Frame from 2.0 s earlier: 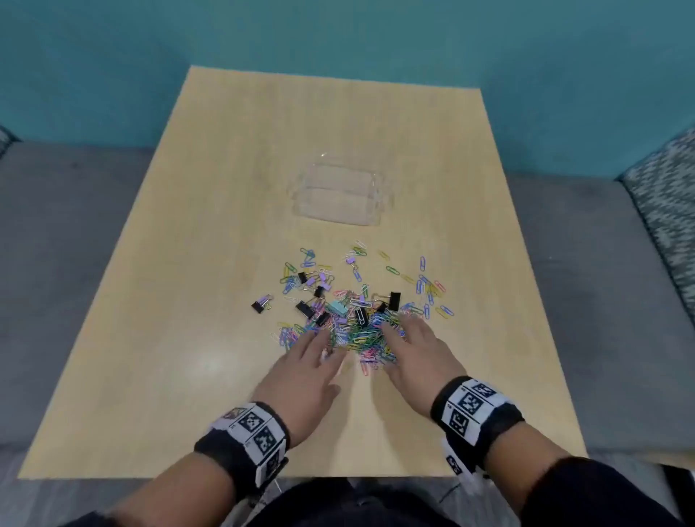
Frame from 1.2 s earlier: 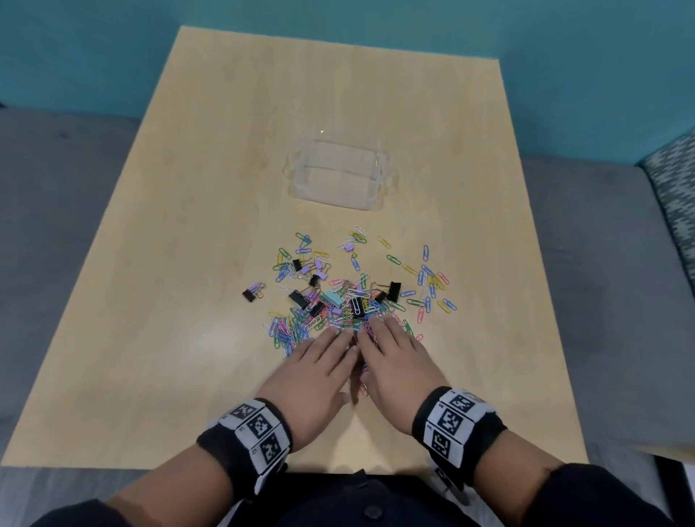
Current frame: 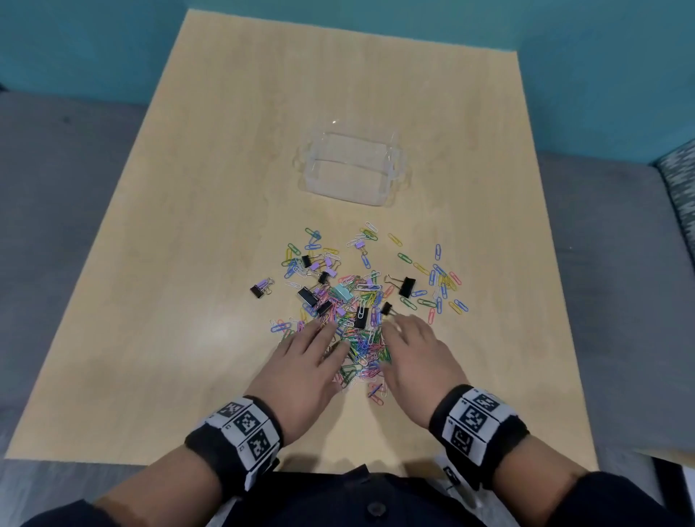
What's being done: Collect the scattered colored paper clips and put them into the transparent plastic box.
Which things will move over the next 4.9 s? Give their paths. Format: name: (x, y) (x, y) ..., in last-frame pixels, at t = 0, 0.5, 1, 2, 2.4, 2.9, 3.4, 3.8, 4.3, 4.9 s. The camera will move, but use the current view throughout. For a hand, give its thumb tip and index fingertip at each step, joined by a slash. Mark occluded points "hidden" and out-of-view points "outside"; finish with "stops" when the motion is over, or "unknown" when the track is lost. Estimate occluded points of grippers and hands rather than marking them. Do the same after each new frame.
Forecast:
handful of colored paper clips: hidden hidden hidden (328, 207) (345, 180) stops
left hand: (337, 385)/(340, 347) (339, 383)/(333, 340) (303, 366)/(323, 357) (331, 192)/(332, 183) (333, 157)/(336, 146) (319, 226)/(324, 224) (324, 356)/(327, 355) (340, 382)/(337, 331) (329, 349)/(336, 338) (325, 345)/(326, 335)
right hand: (381, 366)/(384, 325) (373, 379)/(377, 330) (400, 353)/(381, 340) (385, 197)/(392, 186) (374, 165)/(370, 156) (404, 240)/(396, 235) (380, 367)/(370, 360) (360, 371)/(373, 320) (377, 348)/(371, 336) (393, 348)/(388, 343)

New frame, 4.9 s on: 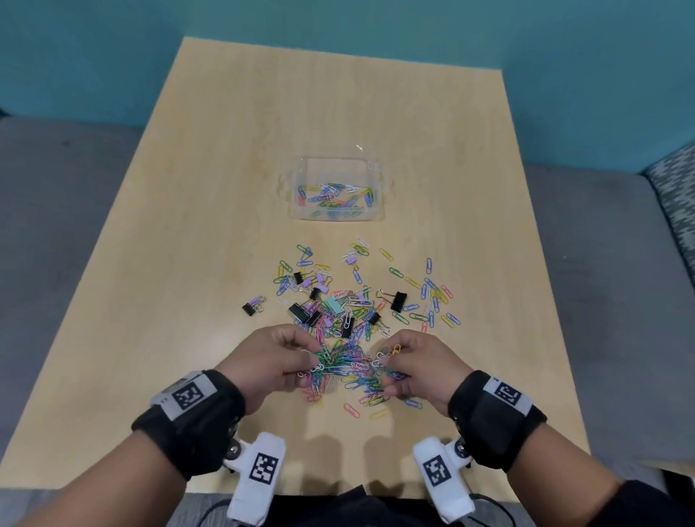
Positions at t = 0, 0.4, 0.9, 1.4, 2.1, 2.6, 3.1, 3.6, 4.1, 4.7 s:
handful of colored paper clips: (387, 364) (388, 253) (346, 188) hidden hidden hidden hidden hidden hidden hidden
small black binder clip: (249, 309) (249, 309) (249, 309) (249, 309) (249, 309) (249, 309) (248, 309) (247, 309) (220, 300) (207, 298)
left hand: (315, 363)/(316, 353) (310, 242)/(311, 230) (318, 174)/(313, 159) (238, 326)/(232, 300) (254, 375)/(250, 349) (322, 273)/(313, 249) (256, 283)/(256, 269) (271, 365)/(257, 334) (271, 311)/(260, 282) (275, 319)/(281, 288)
right hand: (385, 364)/(380, 359) (383, 245)/(385, 238) (383, 162)/(389, 158) (411, 300)/(418, 265) (333, 280)/(328, 254) (402, 283)/(403, 252) (441, 325)/(441, 288) (405, 386)/(427, 360) (408, 350)/(421, 315) (418, 361)/(432, 323)

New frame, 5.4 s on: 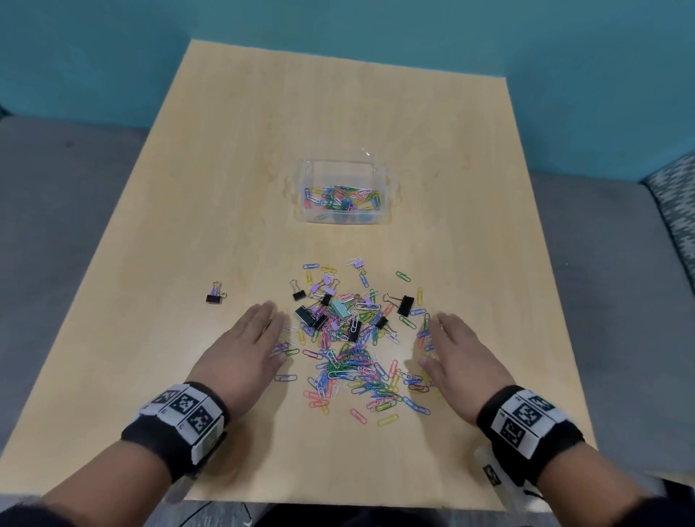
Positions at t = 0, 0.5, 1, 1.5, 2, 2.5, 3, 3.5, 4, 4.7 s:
pile of colored paper clips: (354, 361) (353, 359) (354, 356) (349, 358) (347, 366) (347, 369) stops
large black binder clip: (405, 305) (405, 305) (405, 305) (405, 305) (405, 305) (405, 305) (405, 305) (405, 298) (415, 284) (414, 284)
small black binder clip: (381, 323) (381, 323) (380, 321) (387, 327) (383, 316) (385, 310) (388, 304) (389, 301) (395, 282) (394, 282)
left hand: (282, 353)/(278, 315) (305, 374)/(294, 341) (334, 373)/(327, 336) (332, 400)/(329, 357) (334, 372)/(329, 340) (330, 361)/(323, 333) (318, 369)/(311, 341) (320, 370)/(314, 344) (311, 345)/(301, 314) (313, 374)/(309, 352)
right hand: (422, 356)/(430, 321) (411, 335)/(417, 296) (369, 377)/(382, 329) (356, 400)/(368, 353) (361, 377)/(369, 336) (362, 362)/(371, 324) (381, 367)/(378, 332) (371, 353)/(371, 321) (369, 330)/(369, 294) (392, 373)/(383, 342)

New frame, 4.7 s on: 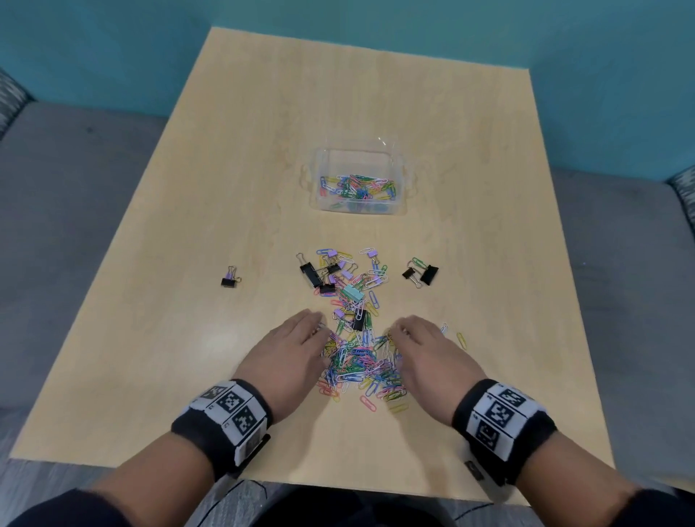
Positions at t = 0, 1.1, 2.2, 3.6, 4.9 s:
pile of colored paper clips: (358, 361) (359, 353) (367, 347) (360, 354) (360, 352)
left hand: (324, 359)/(321, 339) (347, 381)/(353, 347) (337, 233)/(336, 224) (360, 379)/(357, 328) (330, 291)/(337, 279)
right hand: (403, 362)/(394, 332) (380, 393)/(373, 349) (397, 243)/(401, 230) (363, 374)/(369, 325) (395, 297)/(401, 285)

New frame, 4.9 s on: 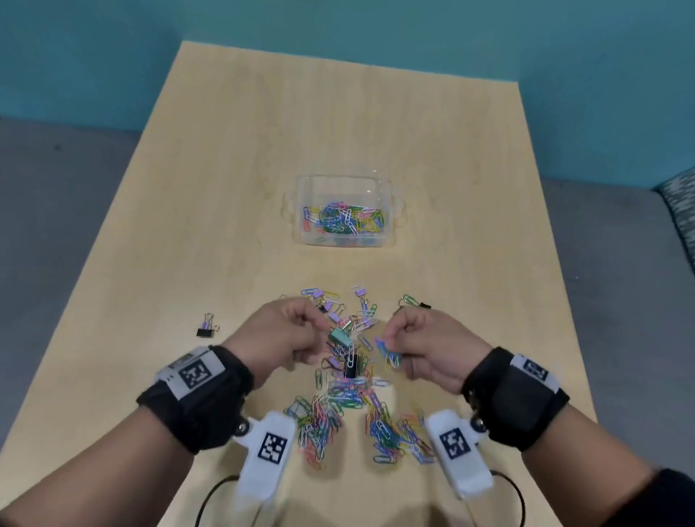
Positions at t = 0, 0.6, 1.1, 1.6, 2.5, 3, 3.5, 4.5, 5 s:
pile of colored paper clips: (352, 411) (352, 411) (352, 411) (354, 396) (357, 421) (359, 413) (359, 413) (348, 395) (350, 409)
left hand: (315, 346)/(322, 334) (306, 280)/(310, 277) (318, 427)/(315, 419) (342, 429)/(341, 382) (321, 390)/(326, 385) (332, 206)/(335, 198) (313, 457)/(310, 459) (322, 415)/(337, 399) (316, 403)/(331, 403)
right hand: (386, 349)/(392, 340) (401, 276)/(397, 277) (386, 434)/(383, 430) (359, 423)/(363, 374) (391, 396)/(382, 390) (376, 207)/(374, 198) (425, 442)/(430, 449) (377, 430)/(361, 396) (386, 403)/(368, 398)

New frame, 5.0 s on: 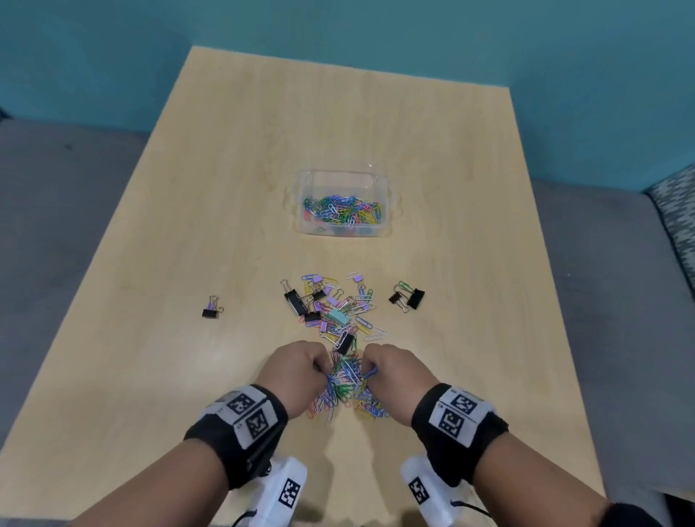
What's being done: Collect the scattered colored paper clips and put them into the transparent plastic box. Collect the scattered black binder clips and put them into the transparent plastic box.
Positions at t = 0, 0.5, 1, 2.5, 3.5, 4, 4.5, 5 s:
pile of colored paper clips: (346, 382) (355, 381) (355, 381) (352, 380) (360, 395) (360, 395) (360, 395) (333, 388)
left hand: (315, 379)/(329, 378) (321, 241)/(323, 230) (305, 250)/(307, 244) (322, 417)/(344, 381) (322, 336)/(327, 324) (329, 200)/(337, 182) (282, 387)/(297, 382) (295, 378)/(320, 351)
right hand: (381, 380)/(364, 374) (379, 252)/(377, 241) (400, 257)/(396, 254) (387, 418)/(367, 388) (391, 345)/(387, 332) (368, 191)/(368, 187) (402, 429)/(411, 432) (358, 402)/(350, 375)

